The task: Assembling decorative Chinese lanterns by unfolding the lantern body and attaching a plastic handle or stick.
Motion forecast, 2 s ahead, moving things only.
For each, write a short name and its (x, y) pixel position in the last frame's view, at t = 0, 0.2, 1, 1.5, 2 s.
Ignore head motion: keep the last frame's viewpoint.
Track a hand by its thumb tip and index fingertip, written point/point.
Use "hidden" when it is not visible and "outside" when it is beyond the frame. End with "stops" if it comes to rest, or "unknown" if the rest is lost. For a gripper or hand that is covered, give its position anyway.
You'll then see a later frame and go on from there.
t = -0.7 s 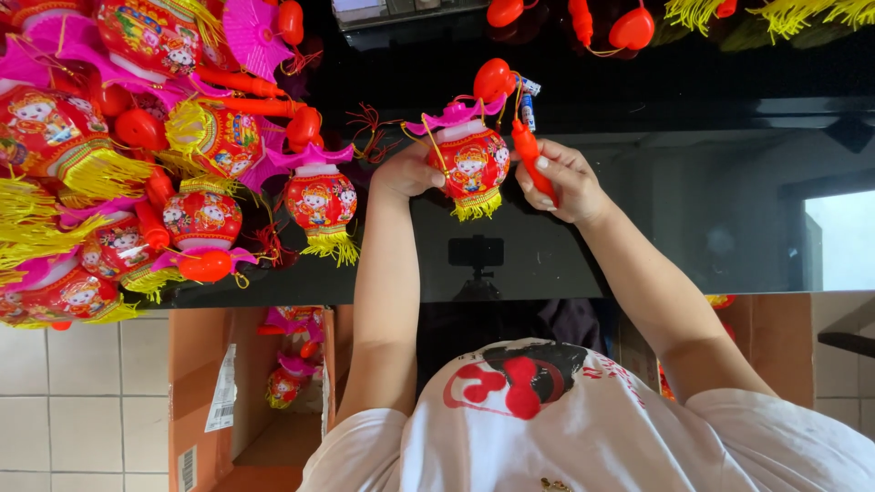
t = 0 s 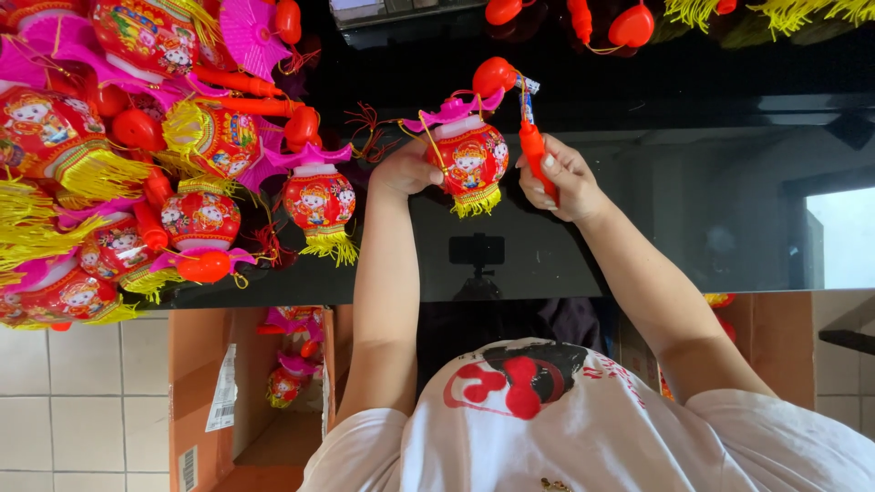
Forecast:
red lantern with pink roof and yellow tassel: (466, 156) (464, 153) (458, 121) stops
red plastic lantern handle: (537, 161) (531, 157) (552, 151) (541, 158) (538, 160)
left hand: (446, 186)/(475, 127) (447, 183)/(473, 121) (473, 184)/(467, 119) (479, 173)/(452, 86) (470, 171)/(458, 106)
right hand: (542, 154)/(519, 159) (534, 154)/(513, 150) (547, 165)/(537, 134) (545, 164)/(528, 150) (547, 153)/(526, 164)

